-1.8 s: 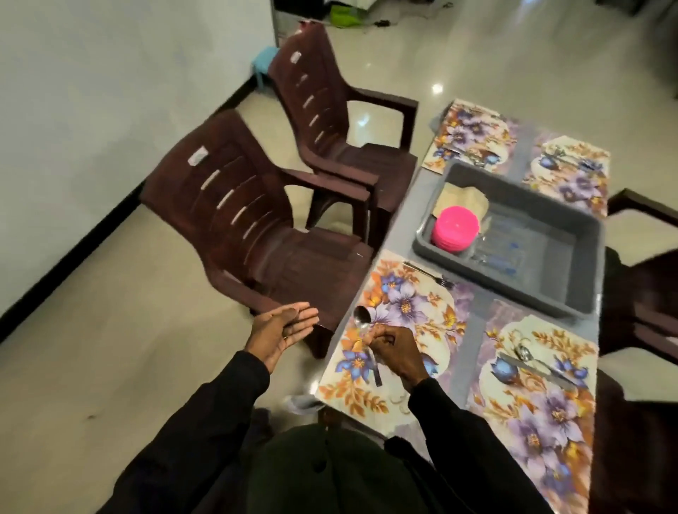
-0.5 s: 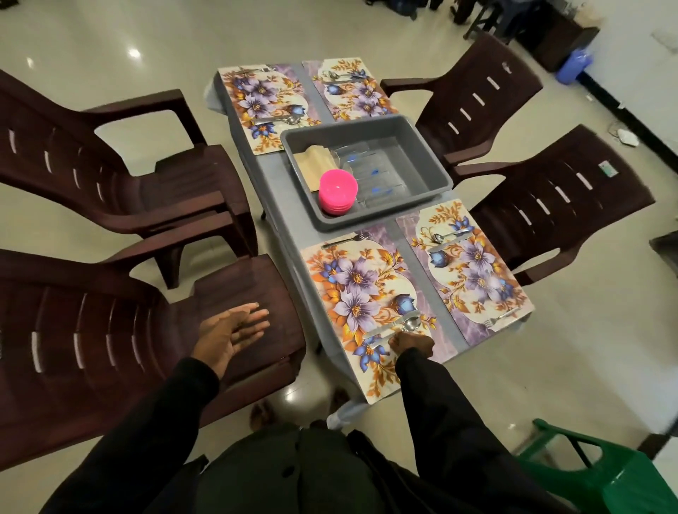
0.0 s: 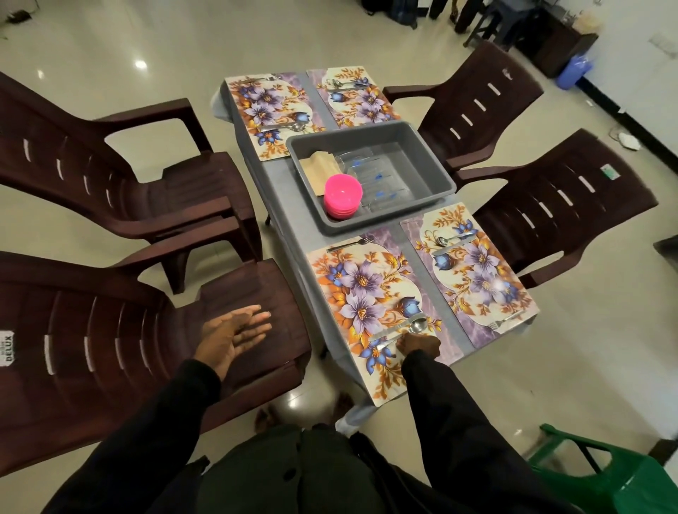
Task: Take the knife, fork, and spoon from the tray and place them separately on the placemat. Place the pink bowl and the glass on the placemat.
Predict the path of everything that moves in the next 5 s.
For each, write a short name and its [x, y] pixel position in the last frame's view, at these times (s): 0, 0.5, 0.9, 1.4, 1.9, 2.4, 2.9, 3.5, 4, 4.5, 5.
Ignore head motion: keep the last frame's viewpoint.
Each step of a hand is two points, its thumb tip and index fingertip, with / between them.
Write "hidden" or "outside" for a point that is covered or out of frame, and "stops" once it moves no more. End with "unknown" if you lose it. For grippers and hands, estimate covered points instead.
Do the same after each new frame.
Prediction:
pink bowl: [343, 193] [343, 193] [343, 193] [343, 193] [343, 193] [343, 193] [343, 197] [335, 204] [377, 259] [477, 253] [480, 272]
left hand: [249, 316]/[258, 312] [253, 308]/[262, 303] [267, 279]/[277, 276] [287, 239]/[294, 239] [302, 229]/[305, 232] [312, 195]/[316, 198] [296, 188]/[302, 194] [312, 186]/[322, 204] [369, 232]/[377, 251] [405, 250]/[419, 248] [407, 241]/[402, 255]

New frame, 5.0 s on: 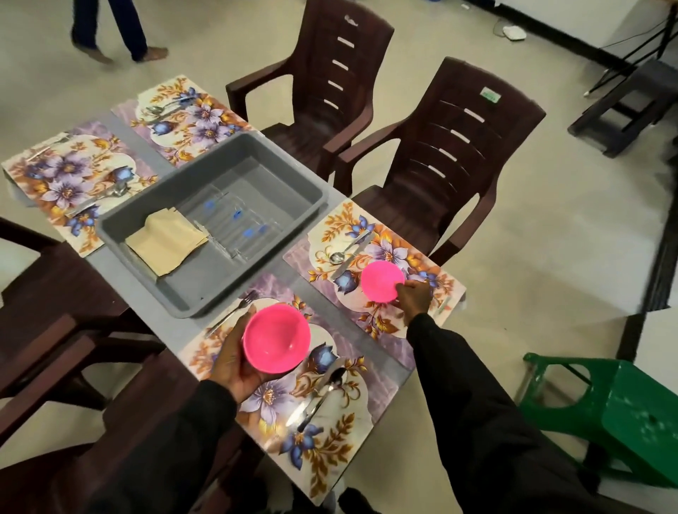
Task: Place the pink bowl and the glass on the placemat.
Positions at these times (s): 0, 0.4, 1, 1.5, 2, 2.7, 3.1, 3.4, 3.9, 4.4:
pink bowl: [276, 338] [282, 338] [283, 349] [273, 322] [298, 335] [289, 338] stops
pink bowl: hidden hidden hidden [218, 367] [152, 415] [135, 440] [52, 512] outside outside outside
left hand: [257, 318]/[274, 321] [260, 318]/[278, 320] [261, 326]/[283, 334] [193, 346]/[220, 344] [126, 398]/[147, 392] [101, 423]/[131, 410] [5, 488]/[77, 460] outside outside unknown
right hand: [397, 286]/[395, 288] [394, 282]/[391, 283] [295, 333]/[302, 322] [297, 312]/[289, 308] [319, 339]/[316, 343] [280, 358]/[268, 362] [46, 494]/[64, 482] outside outside unknown

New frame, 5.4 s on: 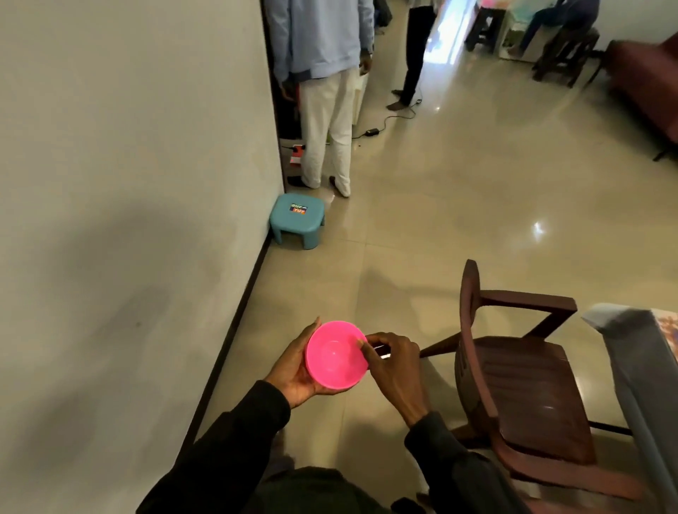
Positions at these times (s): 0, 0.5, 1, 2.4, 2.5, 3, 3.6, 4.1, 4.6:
pink bowl: [337, 355] [386, 243] [437, 202] [643, 204] [656, 209] outside outside stops
left hand: [323, 326]/[336, 335] [383, 211]/[390, 230] [445, 171]/[443, 192] [675, 183]/[662, 203] outside/[676, 209] outside outside outside outside
right hand: [359, 340]/[359, 342] [406, 226]/[405, 230] [458, 186]/[460, 187] outside/[666, 201] outside outside outside outside outside

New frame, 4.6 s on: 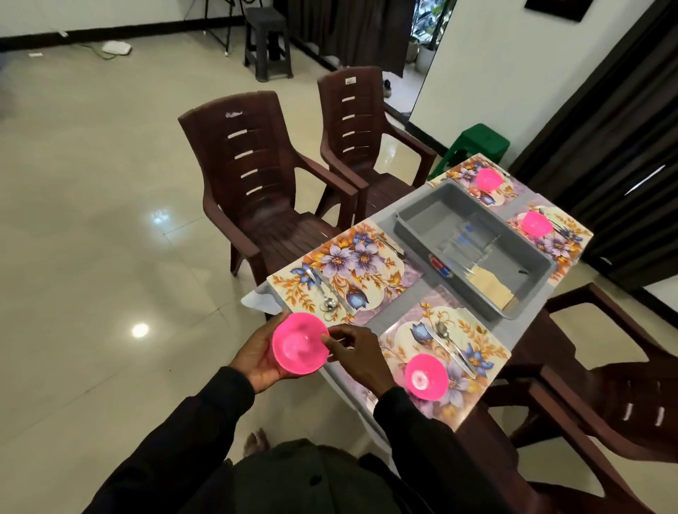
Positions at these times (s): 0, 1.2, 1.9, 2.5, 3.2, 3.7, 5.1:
pink bowl: [301, 343] [371, 260] [373, 267] stops
clear drinking glass: [458, 255] [458, 255] [458, 255] [458, 255] [458, 255] [458, 255] [436, 223]
left hand: [295, 318]/[304, 321] [302, 221]/[311, 237] [324, 206]/[333, 223] [329, 195]/[337, 212] [367, 203]/[371, 221] [413, 207]/[418, 222] [451, 216]/[449, 205]
right hand: [323, 335]/[323, 335] [384, 277]/[378, 278] [380, 286]/[378, 287] [381, 284]/[375, 276] [404, 262]/[402, 260] [454, 263]/[451, 261] [442, 225]/[458, 213]

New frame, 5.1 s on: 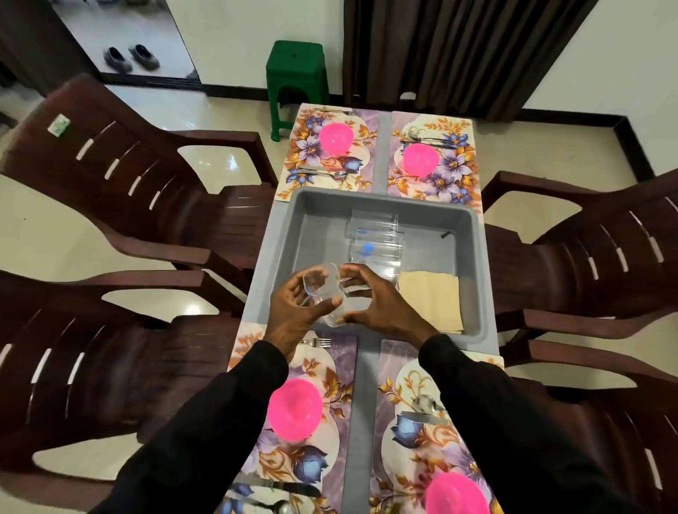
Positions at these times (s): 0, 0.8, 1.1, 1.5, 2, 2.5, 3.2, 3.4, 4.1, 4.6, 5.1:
clear drinking glass: [324, 290] [278, 338] [291, 358] [299, 400] [303, 428] [303, 439] [301, 440] [301, 439] [301, 440] [314, 442] [285, 454]
clear drinking glass: [376, 270] [377, 274] [460, 325] [510, 424] [476, 400] [476, 393] [478, 399] [478, 397] [488, 396] stops
left hand: [338, 304]/[323, 276] [291, 362]/[274, 325] [299, 405]/[289, 354] [300, 473]/[297, 405] [318, 492]/[306, 435] [328, 508]/[312, 450] [329, 512]/[308, 452] [326, 513]/[306, 451] [328, 513]/[309, 455] outside/[316, 460] outside/[230, 485]
right hand: [336, 318]/[342, 272] [368, 291]/[381, 259] [436, 352]/[460, 313] [484, 448]/[512, 420] [474, 427]/[490, 395] [478, 424]/[488, 387] [475, 424]/[486, 387] [473, 424]/[486, 386] [491, 424]/[507, 383] outside/[353, 454] outside/[269, 478]

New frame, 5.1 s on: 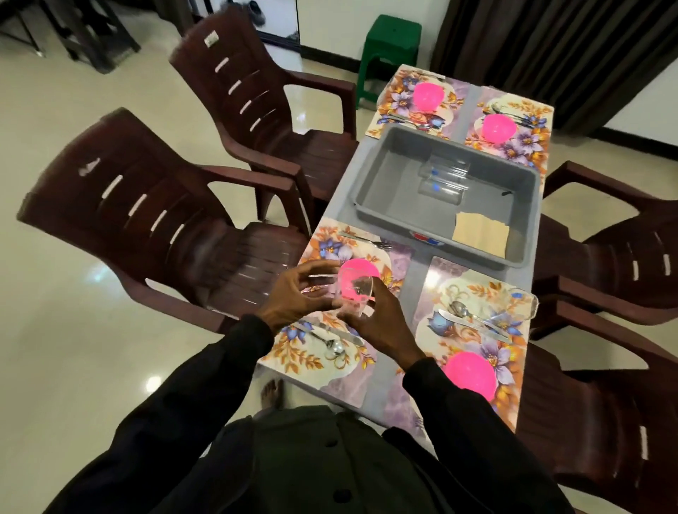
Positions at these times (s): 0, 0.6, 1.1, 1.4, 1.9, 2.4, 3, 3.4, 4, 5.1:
clear drinking glass: [354, 291] [308, 337] [305, 337] [298, 336] [284, 340] stops
clear drinking glass: [441, 190] [441, 190] [441, 190] [441, 190] [441, 190] [441, 190] [433, 189] [431, 193] [395, 159] [371, 164]
clear drinking glass: [448, 170] [448, 170] [448, 170] [448, 170] [448, 170] [448, 170] [448, 170] [448, 170] [448, 170] [433, 152]
left hand: [339, 304]/[334, 269] [232, 326]/[237, 304] [223, 330]/[231, 312] [226, 325]/[234, 308] [287, 281]/[293, 267] [381, 199]/[384, 188] [392, 194]/[394, 184] [393, 194]/[395, 186] [415, 160]/[398, 139] [389, 171]/[373, 146]
right hand: [335, 311]/[354, 281] [277, 346]/[301, 323] [280, 351]/[293, 331] [257, 345]/[291, 328] [365, 315]/[358, 302] [462, 197]/[457, 194] [455, 198]/[452, 175] [453, 195]/[452, 177] [407, 173]/[407, 146] [425, 166]/[442, 143]

